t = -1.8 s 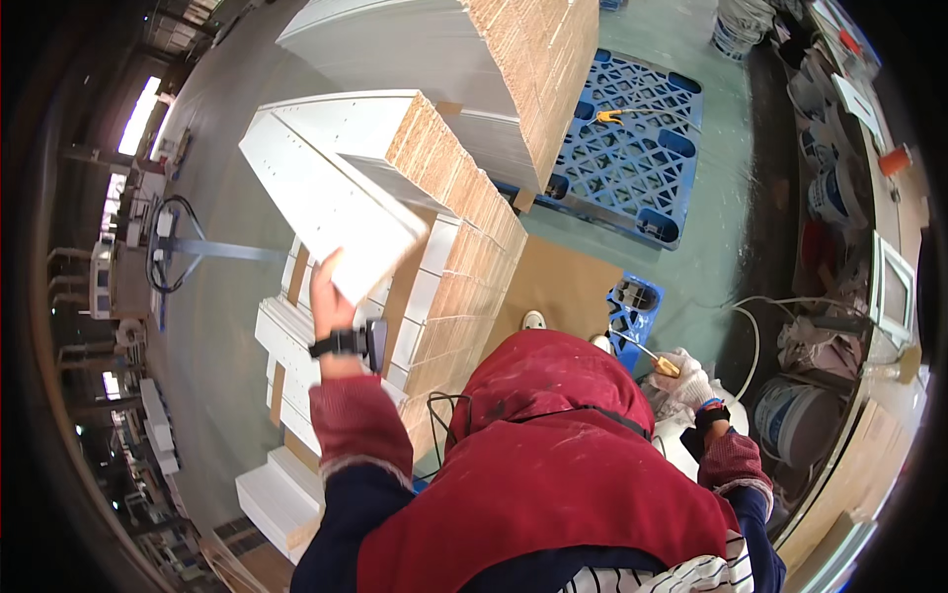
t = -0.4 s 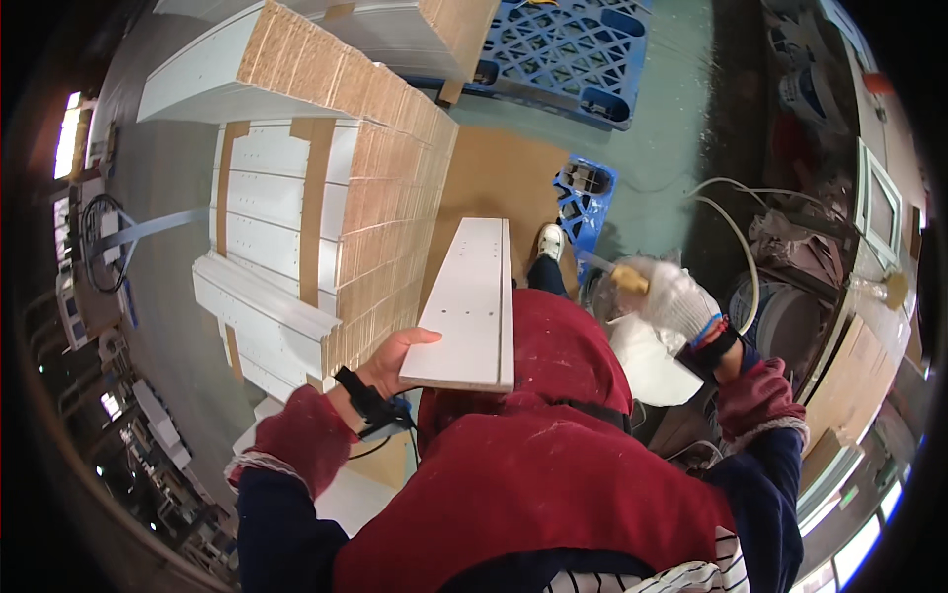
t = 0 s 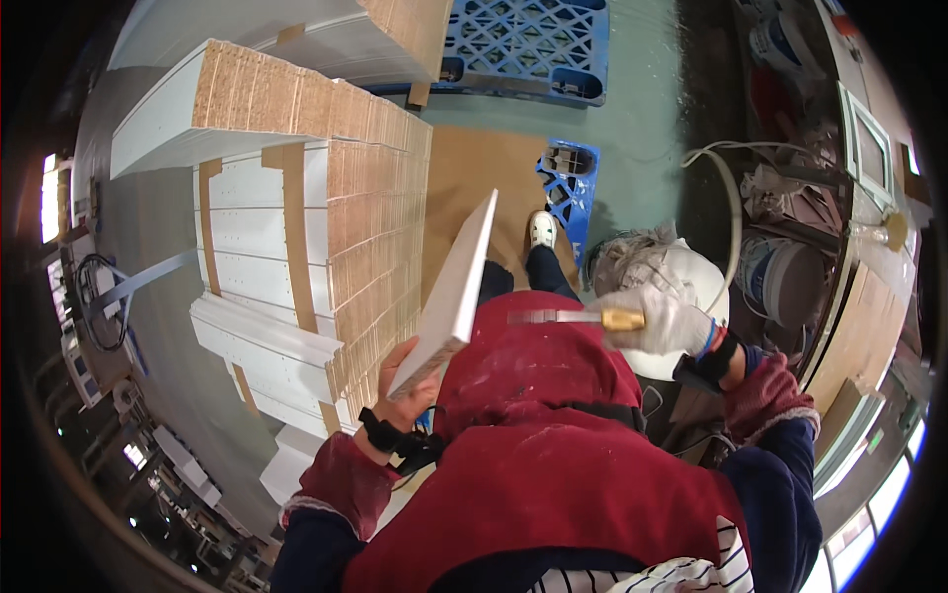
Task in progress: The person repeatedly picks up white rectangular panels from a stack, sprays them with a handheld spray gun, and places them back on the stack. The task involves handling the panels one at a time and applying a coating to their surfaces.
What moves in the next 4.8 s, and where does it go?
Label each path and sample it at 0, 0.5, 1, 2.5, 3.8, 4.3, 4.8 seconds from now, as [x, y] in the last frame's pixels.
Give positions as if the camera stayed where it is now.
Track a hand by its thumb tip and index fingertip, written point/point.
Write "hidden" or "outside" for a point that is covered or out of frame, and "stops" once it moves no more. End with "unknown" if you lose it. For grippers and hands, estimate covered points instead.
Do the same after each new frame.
yellow spray gun: [618, 319] [633, 285] [625, 243] [590, 242] [604, 278] [641, 309] [637, 305]
white drilled panel: [452, 296] [403, 343] [302, 434] [239, 361] stops
white drilled panel: [160, 107] [160, 107] [160, 107] [140, 136] [317, 254] [457, 270] [448, 185]
left hand: [405, 341]/[427, 333] [373, 409]/[404, 390] [370, 534]/[367, 495] [203, 96]/[216, 115] [310, 451]/[322, 388] [354, 350]/[389, 328] [373, 274]/[405, 260]
right hand: [610, 335]/[603, 322] [626, 295]/[623, 273] [625, 266]/[619, 248] [587, 265]/[590, 250] [602, 285]/[567, 240] [646, 334]/[632, 301] [624, 317]/[621, 282]

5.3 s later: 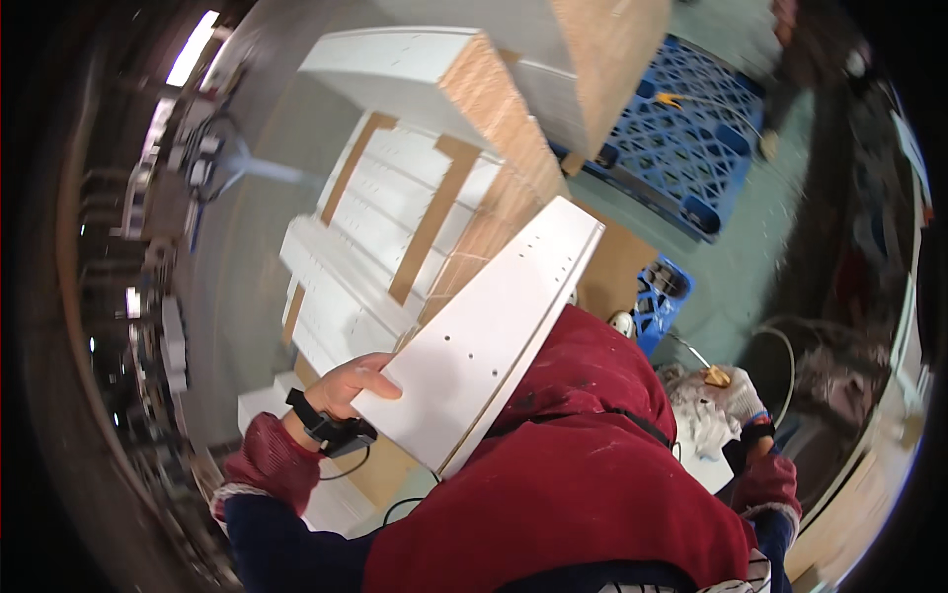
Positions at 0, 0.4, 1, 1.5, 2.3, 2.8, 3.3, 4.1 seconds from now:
yellow spray gun: [715, 377] [682, 345] [667, 309] [657, 312] [666, 321] [663, 358] [676, 319] [695, 332]
white drilled panel: [481, 334] [412, 376] [327, 307] [332, 300] [307, 259] stops
white drilled panel: [388, 53] [388, 53] [388, 53] [388, 53] [388, 53] [381, 68] [374, 92] [517, 266]
left hand: [391, 386]/[426, 370] [348, 510]/[366, 468] [360, 375]/[348, 362] [374, 362]/[372, 360] [422, 103]/[420, 127] [411, 98]/[418, 107] [397, 151]/[387, 131] [422, 388]/[437, 366]
right hand: [702, 391]/[705, 380] [678, 364]/[682, 353] [661, 331]/[666, 327] [647, 328]/[652, 328] [653, 340]/[661, 338] [650, 369]/[652, 364] [664, 336]/[669, 327] [690, 342]/[691, 311]

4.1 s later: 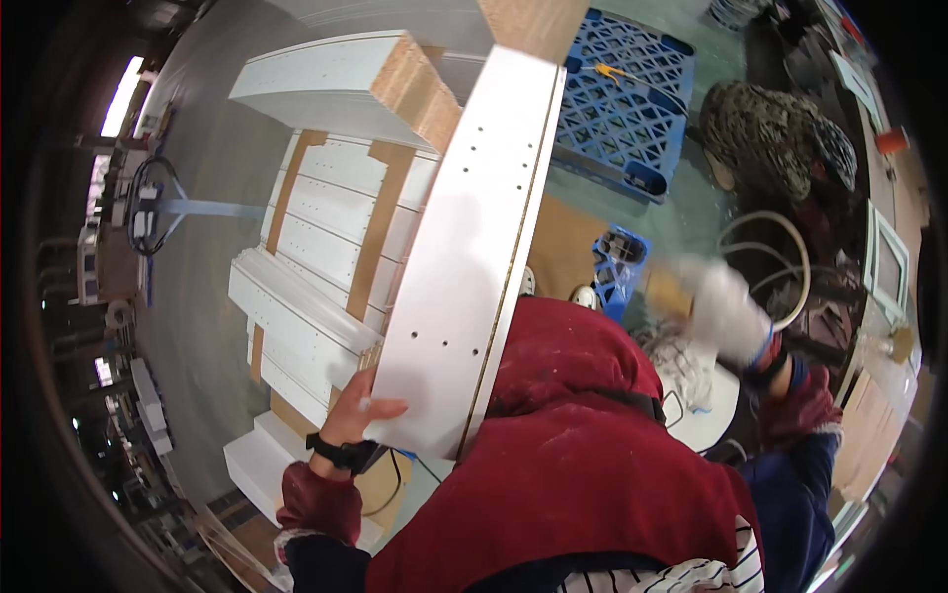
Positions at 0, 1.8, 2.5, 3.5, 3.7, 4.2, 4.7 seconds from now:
yellow spray gun: [667, 292] [662, 336] [619, 284] [626, 289] [629, 297] [637, 329] [646, 289]
white drilled panel: [471, 259] [435, 360] [303, 345] [280, 330] [268, 316] stops
white drilled panel: [314, 67] [314, 67] [314, 67] [314, 67] [314, 67] [311, 73] [312, 98]
left hand: [399, 403]/[409, 377] [376, 424]/[398, 404] [363, 428]/[337, 407] [311, 343]/[289, 335] [328, 187]/[333, 188] [353, 99]/[355, 117] [331, 157]/[334, 151]
right hand: [664, 303]/[658, 272] [656, 349]/[657, 341] [619, 302]/[626, 302] [620, 309]/[623, 304] [620, 314]/[624, 308] [626, 344]/[627, 339] [638, 306]/[640, 295]

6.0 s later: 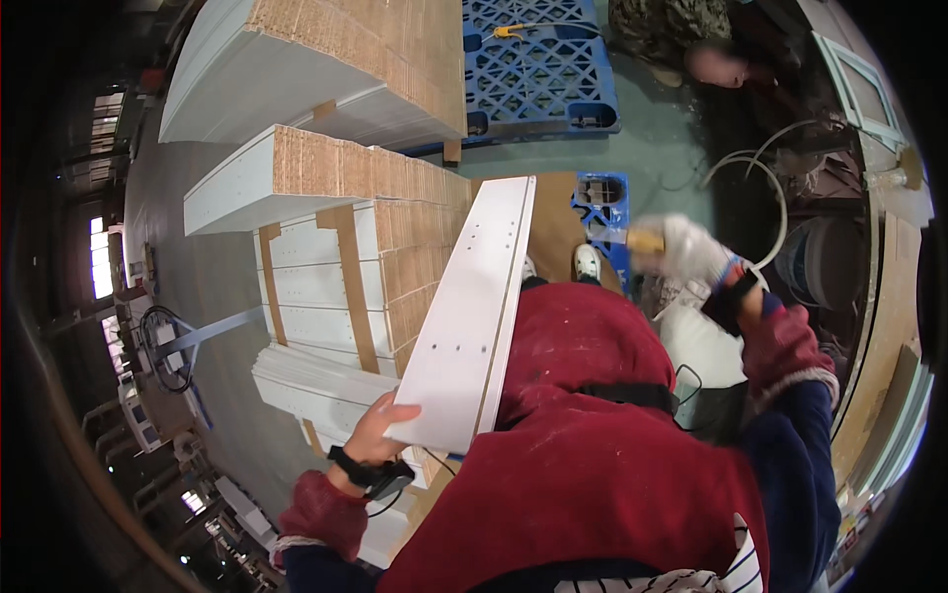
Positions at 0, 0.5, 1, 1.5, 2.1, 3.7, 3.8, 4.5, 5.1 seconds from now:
yellow spray gun: [643, 240] [646, 262] [666, 263] [602, 250] [600, 230] [608, 254] [608, 253] [522, 238] [666, 240]
white drilled panel: [471, 311] [464, 259] [413, 389] [353, 421] [317, 415] [294, 406] stops
white drilled panel: [230, 185] [230, 185] [230, 185] [230, 185] [230, 185] [218, 219] [218, 220] [264, 348] [506, 286]
left hand: [416, 403]/[436, 391] [422, 344]/[445, 339] [382, 463]/[399, 455] [437, 517]/[422, 502] [372, 443]/[374, 442] [264, 228]/[271, 224] [264, 228]/[271, 224] [377, 466]/[373, 425] [405, 385]/[428, 359]
right hand: [639, 265]/[631, 240] [634, 286]/[628, 262] [663, 286]/[658, 273] [611, 273]/[612, 264] [605, 253]/[606, 246] [606, 279]/[606, 261] [605, 276]/[605, 258] [524, 254]/[488, 226] [660, 291]/[654, 264]

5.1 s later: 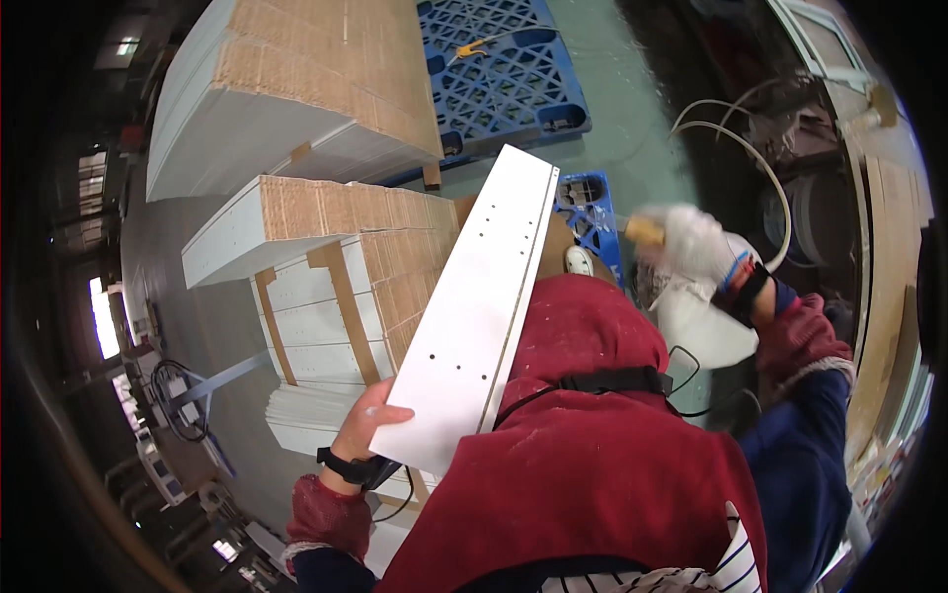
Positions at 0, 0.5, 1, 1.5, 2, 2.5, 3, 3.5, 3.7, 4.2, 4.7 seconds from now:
yellow spray gun: [643, 231] [639, 243] [601, 302] [641, 290] [648, 230] [668, 237] [570, 226] [580, 227] [567, 228] stops
white drilled panel: [477, 304] [486, 299] [470, 312] [475, 293] [485, 317] [415, 410] [345, 443] [350, 440] stops
left hand: [408, 407]/[428, 380] [425, 367]/[445, 347] [417, 370]/[435, 353] [428, 345]/[449, 340] [440, 366]/[457, 354] [375, 502]/[388, 475] [383, 502]/[379, 493] [396, 467]/[392, 464] stops
right hand: [644, 283]/[635, 257] [644, 268]/[640, 249] [610, 314]/[596, 296] [634, 315]/[624, 288] [645, 262]/[636, 243] [666, 255]/[659, 247] [578, 247]/[575, 239] [585, 248]/[586, 243] [574, 249]/[575, 245] [574, 245]/[577, 240] [571, 250]/[572, 247]

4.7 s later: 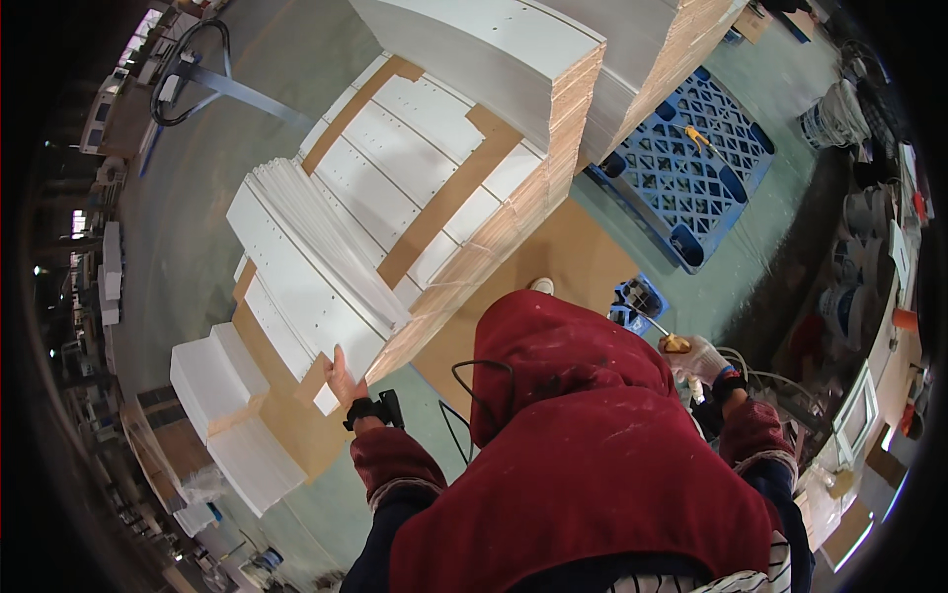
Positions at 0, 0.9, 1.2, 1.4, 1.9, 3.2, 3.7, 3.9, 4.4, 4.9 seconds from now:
yellow spray gun: [674, 344] [668, 365] [654, 385] [653, 372] [661, 357] [700, 422] [673, 441] [702, 401] [702, 403] [685, 364]
white drilled panel: [296, 282] [289, 245] stops
white drilled panel: [504, 27] [471, 12] [472, 16] [467, 20] [437, 57] [612, 361] [592, 321] [576, 316] [470, 335] [396, 209]
left hand: [335, 349]/[332, 341] [532, 46]/[510, 60] [515, 61]/[497, 77] [492, 75]/[494, 87] [434, 65]/[447, 84] [572, 364]/[570, 353] [552, 321]/[555, 336] [523, 322]/[528, 336] [382, 422]/[395, 432] [399, 227]/[407, 234]
right hand: [664, 358]/[663, 356] [655, 376]/[658, 375] [642, 395]/[642, 389] [640, 383]/[640, 381] [649, 370]/[651, 369] [704, 429]/[708, 405] [661, 445]/[669, 421] [690, 405]/[697, 393] [690, 416]/[692, 407] [675, 379]/[677, 366]

